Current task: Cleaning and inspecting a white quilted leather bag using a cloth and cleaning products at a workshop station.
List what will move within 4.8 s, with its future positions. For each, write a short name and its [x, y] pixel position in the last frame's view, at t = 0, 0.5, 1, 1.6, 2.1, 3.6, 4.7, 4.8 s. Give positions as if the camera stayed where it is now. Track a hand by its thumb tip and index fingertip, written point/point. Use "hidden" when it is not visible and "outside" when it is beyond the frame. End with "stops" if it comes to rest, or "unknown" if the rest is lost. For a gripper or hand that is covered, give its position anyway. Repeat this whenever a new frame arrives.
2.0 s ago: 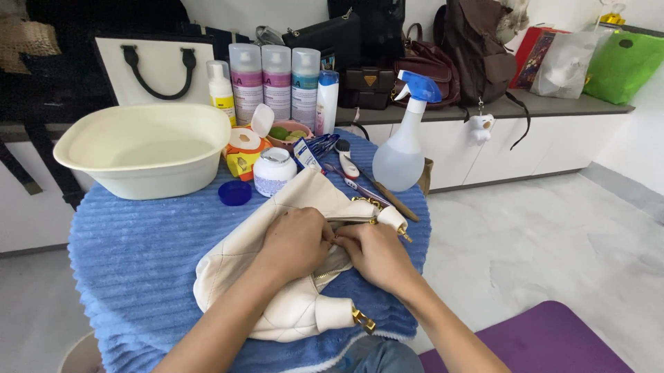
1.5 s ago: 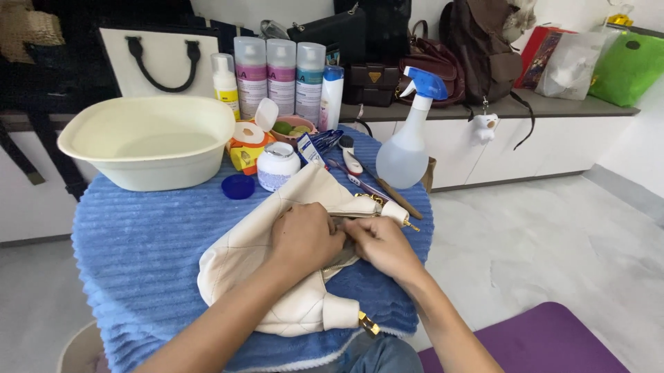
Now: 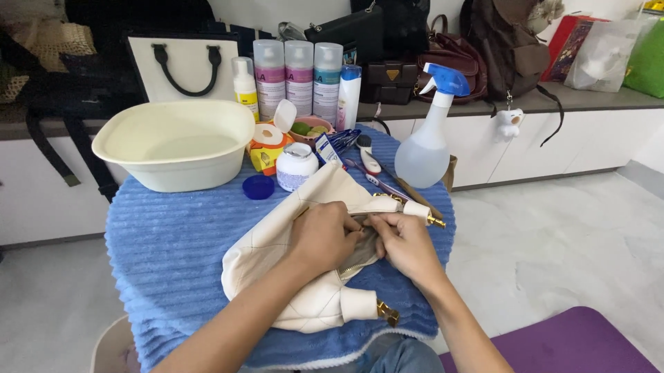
left hand: [354, 236]/[357, 234] [357, 229]/[360, 236] [348, 236]/[353, 230] [348, 241]/[351, 236] [340, 236]/[350, 232] [343, 241]/[353, 224] [346, 245]/[345, 243] [344, 243]/[343, 243]
right hand: [373, 217]/[363, 222] [358, 243]/[357, 232] [365, 227]/[363, 234] [370, 229]/[369, 229] [356, 231]/[354, 231] [357, 244]/[366, 236] [347, 156]/[326, 151] [334, 157]/[310, 152]

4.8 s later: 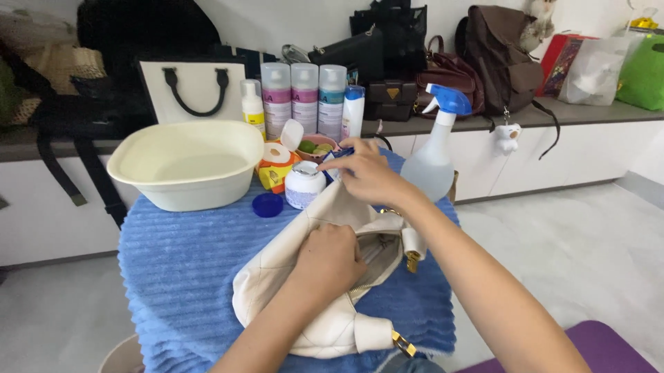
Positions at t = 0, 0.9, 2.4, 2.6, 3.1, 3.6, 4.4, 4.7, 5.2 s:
left hand: [356, 261]/[355, 260] [354, 260]/[355, 261] [360, 266]/[365, 258] [354, 275]/[361, 251] [355, 281]/[358, 250] [347, 299]/[359, 245] [348, 312]/[355, 275] [349, 313]/[359, 277] [352, 310]/[366, 261]
right hand: [345, 176]/[322, 171] [339, 172]/[315, 172] [391, 274]/[369, 257] [386, 273]/[375, 257] [403, 297]/[358, 277] [393, 291]/[363, 263] [395, 304]/[356, 282] [389, 277]/[389, 259] [423, 277]/[388, 263]

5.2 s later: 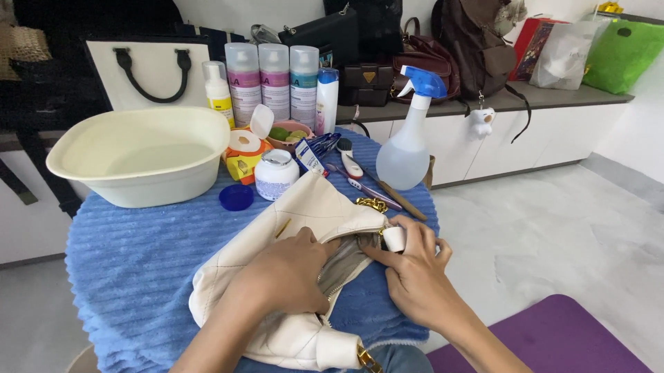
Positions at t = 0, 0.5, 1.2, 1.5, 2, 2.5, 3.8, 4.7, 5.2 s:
left hand: [322, 306]/[338, 253] [326, 310]/[338, 254] [323, 307]/[339, 245] [311, 262]/[325, 250] [304, 293]/[305, 294] [292, 312]/[313, 264] [254, 300]/[267, 303] [280, 318]/[277, 304] [274, 310]/[274, 319]
right hand: [397, 266]/[362, 253] [399, 268]/[352, 259] [372, 276]/[348, 257] [348, 277]/[337, 265] [340, 300]/[324, 287] [336, 318]/[308, 299] [304, 153]/[276, 162] [305, 141]/[278, 138] [324, 296]/[314, 273]

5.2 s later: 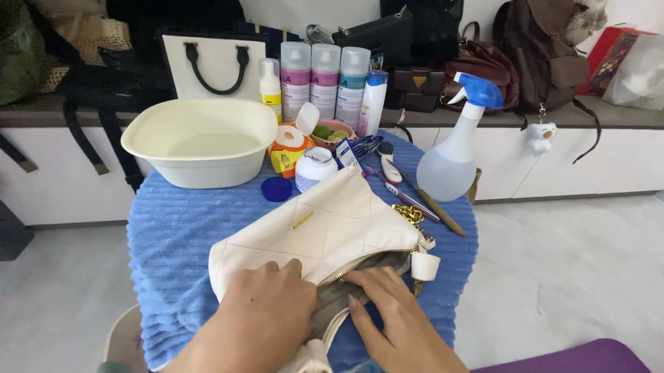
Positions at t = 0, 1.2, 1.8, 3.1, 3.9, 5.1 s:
left hand: [297, 304]/[296, 312] [269, 312]/[278, 314] [279, 327]/[282, 314] [268, 317]/[279, 313] [271, 315]/[280, 314] [280, 321]/[287, 305]
right hand: [347, 299]/[340, 274] [323, 320]/[332, 286] [309, 331]/[326, 277] outside/[284, 307] outside/[306, 293] [304, 360]/[314, 284]

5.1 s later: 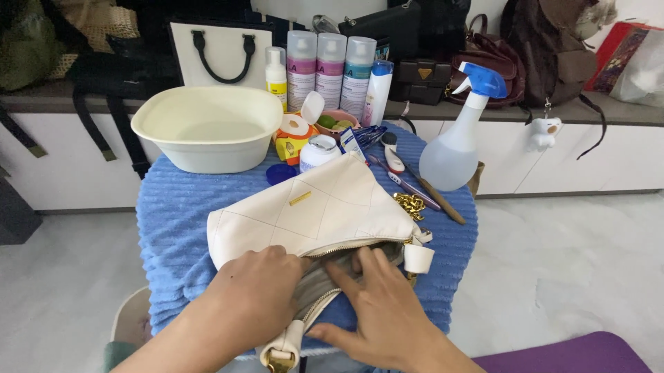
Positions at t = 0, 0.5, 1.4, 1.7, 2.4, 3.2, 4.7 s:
white quilted leather bag: [308, 232] [310, 232] [309, 232] [309, 228] [320, 223] [322, 226] [284, 239]
left hand: [287, 295]/[294, 281] [283, 288]/[300, 278] [281, 291]/[320, 277] [293, 282]/[312, 268] [388, 215]/[392, 212] [403, 214]/[401, 214] [250, 284]/[260, 270]
right hand: [311, 328]/[321, 261] [321, 303]/[343, 251] [337, 301]/[378, 260] [410, 258]/[398, 248] [396, 251]/[397, 258] [397, 245]/[401, 253] [321, 272]/[305, 267]

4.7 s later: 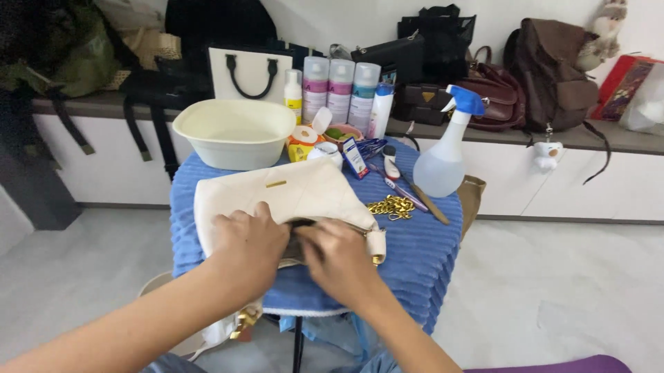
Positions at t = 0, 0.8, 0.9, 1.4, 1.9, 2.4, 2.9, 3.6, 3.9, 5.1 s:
white quilted leather bag: [282, 214] [267, 217] [267, 215] [268, 218] [269, 215] [280, 214] [286, 215] [286, 219] [285, 219] [277, 216]
left hand: [252, 250]/[261, 240] [210, 273]/[253, 242] [213, 269]/[252, 239] [213, 272]/[224, 282] [217, 265]/[222, 259] [249, 255]/[250, 256] [272, 269]/[278, 267] [357, 222]/[355, 215] [355, 222]/[356, 213] [275, 244]/[280, 246]
right hand: [308, 239]/[296, 235] [237, 268]/[242, 263] [248, 259]/[256, 268] [257, 259]/[257, 260] [263, 253]/[266, 254] [337, 234]/[335, 238] [346, 234]/[352, 237] [357, 226]/[362, 213] [358, 217]/[362, 211] [303, 249]/[299, 243]

